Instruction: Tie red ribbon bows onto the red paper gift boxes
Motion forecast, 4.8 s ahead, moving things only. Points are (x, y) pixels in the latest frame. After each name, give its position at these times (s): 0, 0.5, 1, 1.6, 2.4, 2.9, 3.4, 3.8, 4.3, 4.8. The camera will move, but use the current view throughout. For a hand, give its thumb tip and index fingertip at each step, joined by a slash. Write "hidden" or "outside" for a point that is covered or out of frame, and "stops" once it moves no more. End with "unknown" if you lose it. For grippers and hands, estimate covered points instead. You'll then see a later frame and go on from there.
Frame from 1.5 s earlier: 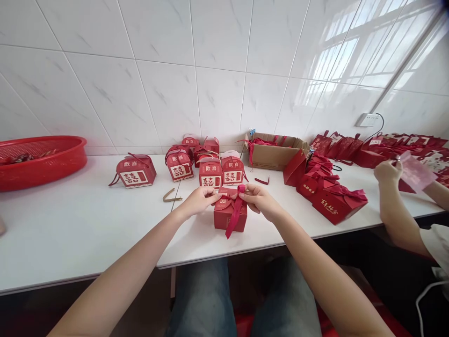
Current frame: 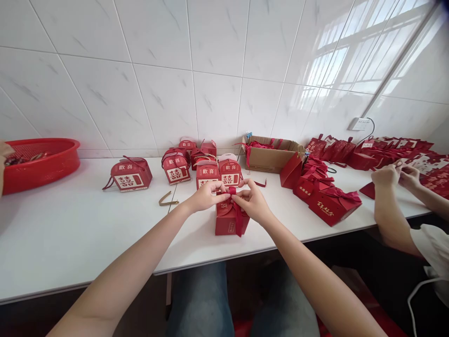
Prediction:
red satin ribbon: (234, 198) (233, 200) (236, 203) (238, 203) (231, 204) (231, 203) (229, 204) stops
left hand: (233, 195)/(224, 197) (229, 200)/(224, 198) (233, 197)/(227, 196) (231, 194)/(231, 197) (230, 200)/(234, 200) (229, 200)/(233, 199) (230, 199)/(234, 198) (230, 198)/(232, 190) (235, 198)/(230, 200) (234, 193)/(231, 198)
right hand: (233, 196)/(239, 190) (233, 199)/(229, 197) (233, 201)/(230, 200) (234, 196)/(232, 203) (238, 202)/(235, 202) (243, 199)/(238, 192) (245, 201)/(233, 199) (238, 200)/(227, 200) (240, 199)/(232, 205) (240, 201)/(232, 207)

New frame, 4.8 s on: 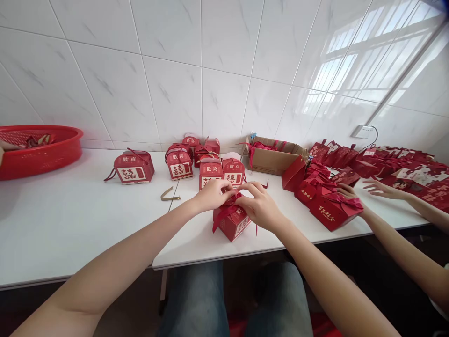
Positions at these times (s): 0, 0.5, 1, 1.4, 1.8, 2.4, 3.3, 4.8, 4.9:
left hand: (239, 192)/(234, 197) (239, 193)/(235, 192) (236, 193)/(232, 193) (233, 191)/(231, 191) (233, 192)/(233, 193) (232, 200)/(235, 201) (239, 197)/(233, 201) (245, 198)/(227, 198) (246, 199)/(228, 200)
right hand: (244, 201)/(236, 206) (244, 199)/(236, 194) (249, 208)/(229, 201) (248, 208)/(228, 210) (249, 202)/(234, 201) (246, 200)/(242, 201) (239, 197)/(248, 206) stops

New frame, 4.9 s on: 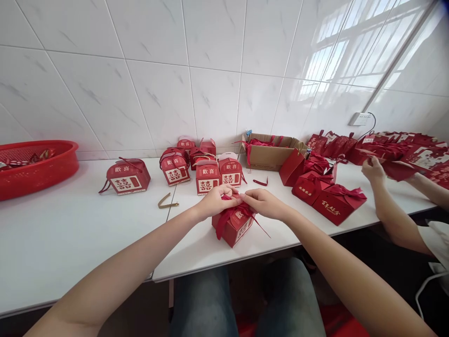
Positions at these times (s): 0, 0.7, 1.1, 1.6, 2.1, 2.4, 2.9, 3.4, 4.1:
left hand: (244, 201)/(226, 203) (242, 205)/(226, 205) (241, 198)/(227, 204) (244, 207)/(234, 207) (243, 210)/(229, 209) (243, 207)/(235, 208) (243, 209)/(235, 205) (244, 210)/(241, 209) (242, 212)/(240, 212)
right hand: (238, 196)/(249, 207) (238, 200)/(253, 207) (241, 200)/(252, 211) (240, 199)/(250, 210) (235, 203)/(249, 212) (241, 201)/(247, 210) (244, 200)/(248, 209) stops

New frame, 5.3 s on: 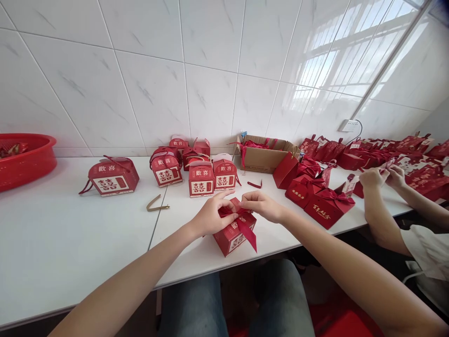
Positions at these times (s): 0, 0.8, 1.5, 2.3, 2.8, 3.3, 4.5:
red paper gift box: (234, 230) (234, 228) (232, 226) (232, 227) (233, 226) (240, 216) hidden
red satin ribbon: (237, 214) (235, 212) (231, 207) (231, 209) (234, 213) (239, 212) hidden
left hand: (237, 215)/(235, 217) (225, 206)/(226, 206) (223, 201)/(222, 195) (225, 201)/(224, 197) (210, 225)/(222, 207) (224, 225)/(229, 206) (222, 219)/(222, 202)
right hand: (237, 203)/(249, 210) (243, 200)/(246, 206) (230, 208)/(248, 211) (240, 201)/(250, 208) (248, 247)/(260, 209) (236, 239)/(261, 209) unknown

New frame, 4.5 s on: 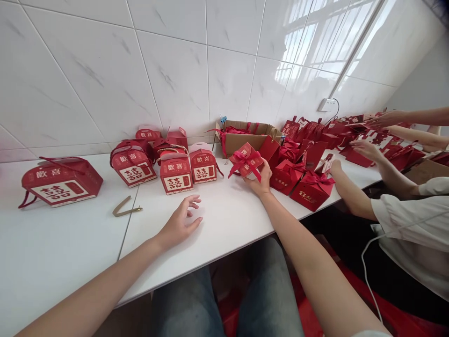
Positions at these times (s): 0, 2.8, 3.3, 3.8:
red paper gift box: hidden (243, 169) (249, 167) (246, 159)
red satin ribbon: hidden (245, 160) (250, 158) (249, 152)

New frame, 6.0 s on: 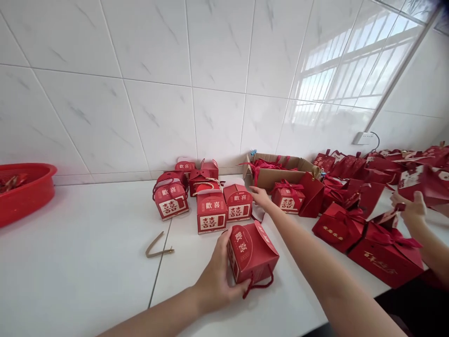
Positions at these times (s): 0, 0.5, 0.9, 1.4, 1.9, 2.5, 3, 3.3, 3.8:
red paper gift box with cord handles: (252, 253) (251, 253) (256, 256) (262, 256) (261, 244) (263, 247) (265, 247) (267, 242) (267, 242)
red satin ribbon: hidden (311, 185) (310, 216) (309, 254) (297, 249) (294, 252) (290, 250) (287, 234) (292, 219)
left hand: (249, 283)/(231, 228) (248, 281)/(232, 227) (238, 254)/(242, 227) (254, 235)/(245, 233) (248, 232)/(236, 243) (254, 231)/(245, 233) (260, 223)/(255, 227) (265, 189)/(262, 199) (261, 208)/(242, 221)

